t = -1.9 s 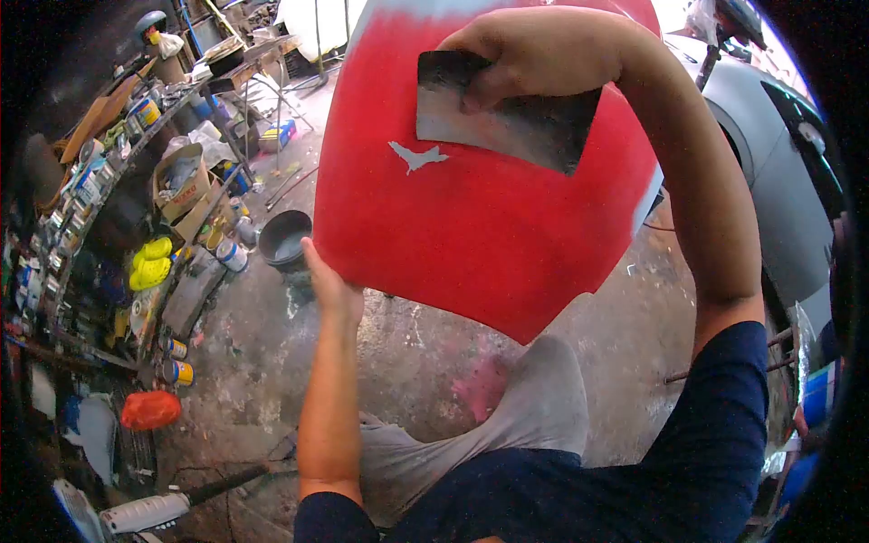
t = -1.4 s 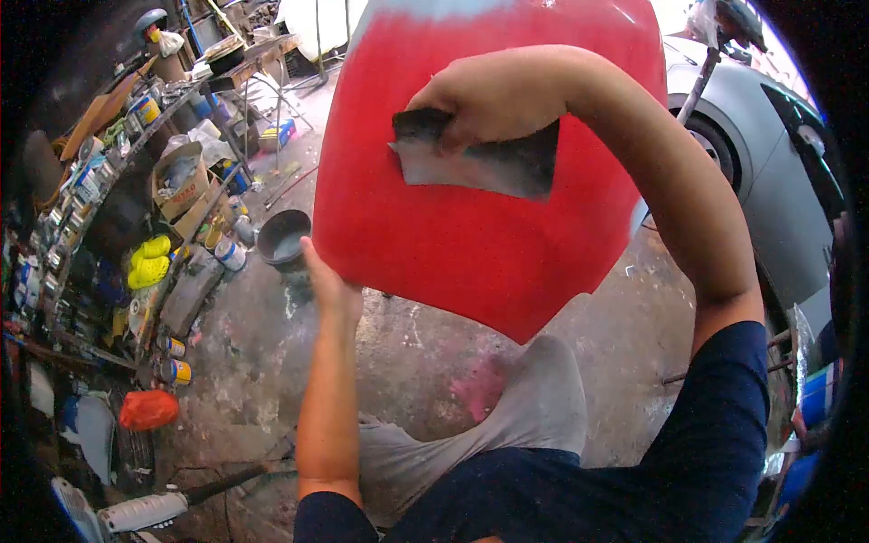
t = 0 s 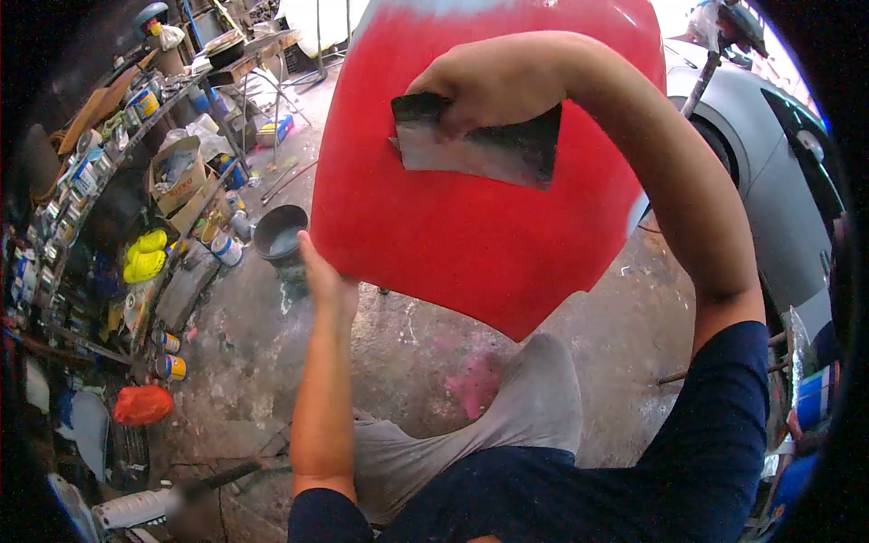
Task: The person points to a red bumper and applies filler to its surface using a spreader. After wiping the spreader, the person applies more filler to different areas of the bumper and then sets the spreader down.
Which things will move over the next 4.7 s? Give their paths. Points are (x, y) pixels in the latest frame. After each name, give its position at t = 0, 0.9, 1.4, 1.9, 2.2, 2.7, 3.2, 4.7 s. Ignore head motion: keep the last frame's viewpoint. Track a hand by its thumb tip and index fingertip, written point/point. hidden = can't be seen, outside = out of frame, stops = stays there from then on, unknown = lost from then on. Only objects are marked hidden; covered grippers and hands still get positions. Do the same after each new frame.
metal filler spreader: (478, 144) (475, 136) (481, 126) (453, 374) (434, 393) (449, 389) (454, 377) (463, 379)
left hand: (298, 233)/(332, 211) (298, 232)/(332, 211) (299, 231)/(333, 209) (290, 237)/(336, 213) (267, 248)/(306, 232) (322, 208)/(263, 175) (399, 169)/(317, 86) (273, 293)/(295, 274)
right hand: (459, 125)/(433, 111) (454, 125)/(421, 112) (451, 133)/(423, 124) (462, 374)/(448, 366) (441, 398)/(428, 388) (444, 384)/(440, 376) (449, 368)/(447, 366) (463, 366)/(463, 367)

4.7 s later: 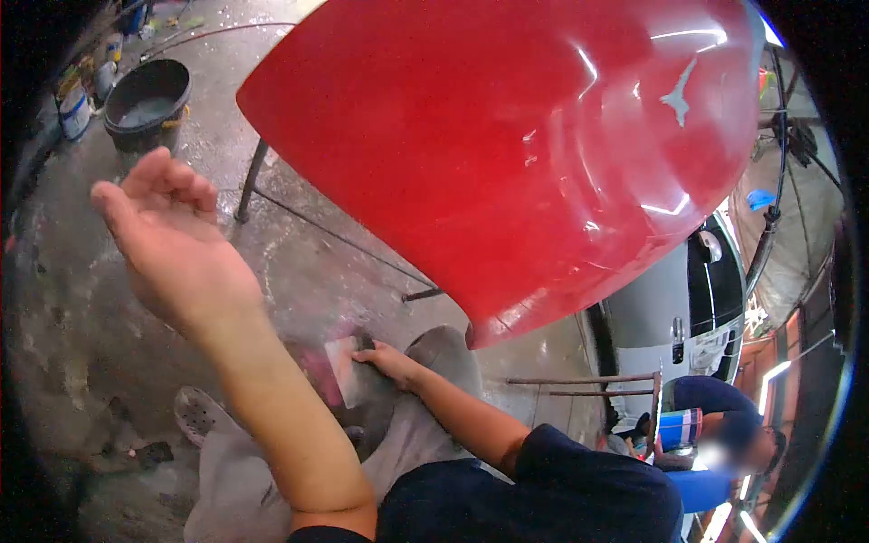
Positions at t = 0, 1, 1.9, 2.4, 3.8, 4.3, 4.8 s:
metal filler spreader: (350, 369) (339, 377) (308, 394) (613, 271) (751, 92) (759, 93) (752, 94)
left hand: (101, 198)/(160, 156) (146, 170)/(148, 146) (66, 116)/(117, 72) (123, 77)/(131, 79) (449, 230)/(405, 184) (450, 230)/(406, 178) (438, 229)/(400, 181)
right hand: (354, 353)/(350, 353) (343, 373)/(333, 368) (323, 401)/(317, 381) (613, 330)/(620, 294) (736, 159)/(742, 142) stops

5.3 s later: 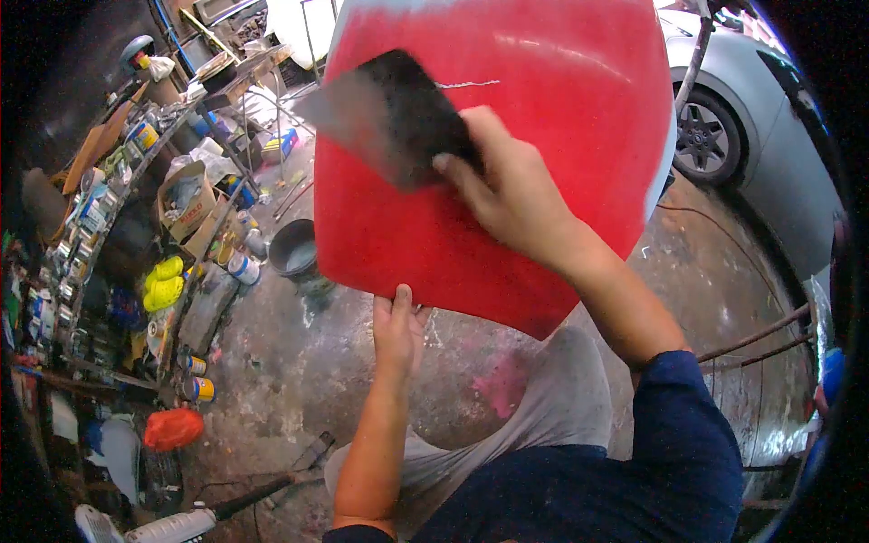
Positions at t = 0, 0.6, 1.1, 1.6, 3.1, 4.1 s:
metal filler spreader: (388, 118) (410, 97) (425, 82) (415, 88) (454, 107) (477, 105)
right hand: (451, 152)/(451, 127) (460, 145)/(467, 116) (454, 154)/(459, 123) (457, 147)/(465, 118) (473, 160)/(486, 145) (482, 157)/(491, 149)

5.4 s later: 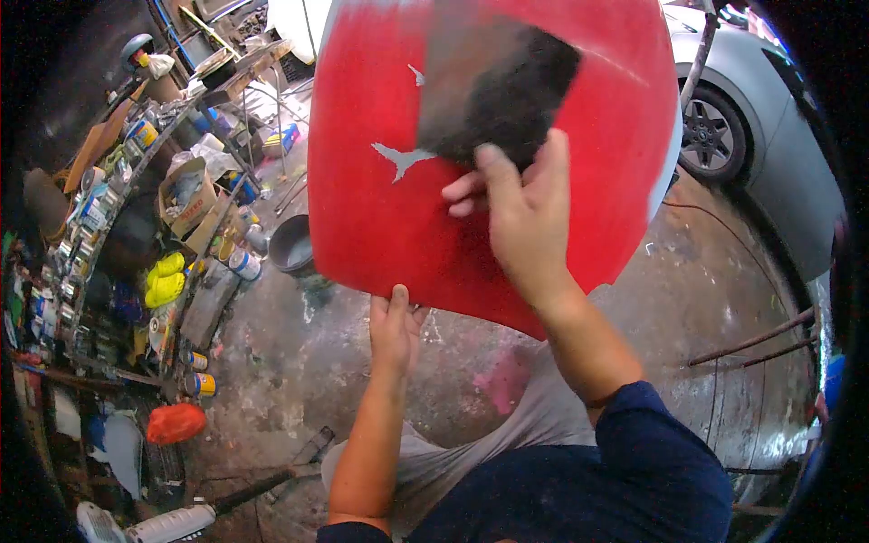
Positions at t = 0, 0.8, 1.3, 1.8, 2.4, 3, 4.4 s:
metal filler spreader: (494, 84) (481, 125) (424, 146) (472, 375) (468, 386) (467, 387) (370, 75)
left hand: (396, 282)/(393, 263) (395, 282)/(390, 257) (397, 283)/(394, 259) (265, 296)/(276, 289) (245, 332)/(244, 319) (310, 285)/(329, 253) (312, 291)/(341, 233)
right hand: (484, 151)/(492, 141) (470, 185)/(475, 178) (448, 199)/(457, 191) (482, 378)/(480, 371) (482, 393)/(483, 383) (496, 389)/(486, 375) (417, 100)/(416, 74)

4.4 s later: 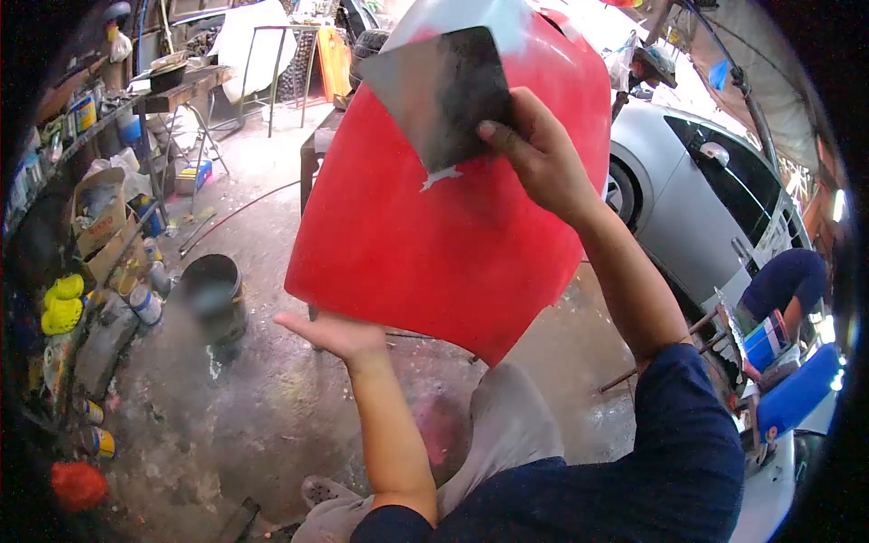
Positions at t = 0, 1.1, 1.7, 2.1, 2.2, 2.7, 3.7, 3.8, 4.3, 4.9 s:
metal filler spreader: (443, 95) (446, 82) (427, 130) (472, 117) (492, 106) (481, 118) (480, 117) (480, 121) (530, 164) (493, 360)
right hand: (481, 127)/(477, 108) (475, 126)/(469, 104) (476, 147)/(471, 130) (492, 156)/(497, 138) (500, 154)/(503, 135) (491, 164)/(491, 147) (497, 157)/(496, 143) (504, 151)/(502, 136) (543, 208)/(543, 186) (516, 382)/(509, 357)

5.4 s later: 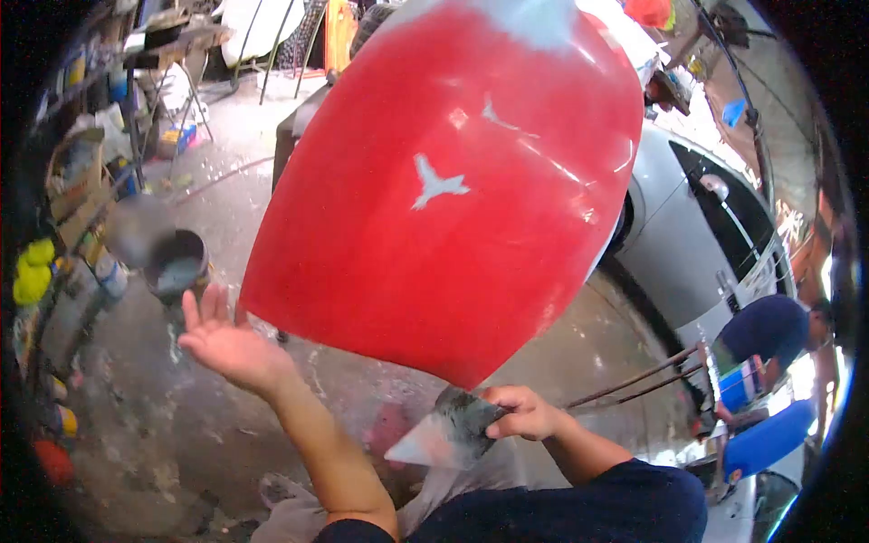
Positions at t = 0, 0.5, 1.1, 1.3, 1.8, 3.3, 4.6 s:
metal filler spreader: (445, 433) (449, 478) (423, 453) (420, 455) (456, 464) (547, 436) (732, 276)
left hand: (177, 339)/(192, 288) (523, 278)/(517, 212) (550, 219)/(555, 138) (536, 275)/(544, 190) (483, 130)/(533, 69) (416, 412)/(358, 380) (527, 440)/(475, 499)
right hand: (491, 434)/(478, 422) (463, 456)/(453, 457) (438, 439)/(425, 439) (435, 437)/(418, 436) (470, 444)/(447, 445) (557, 397)/(506, 402) (745, 278)/(728, 272)

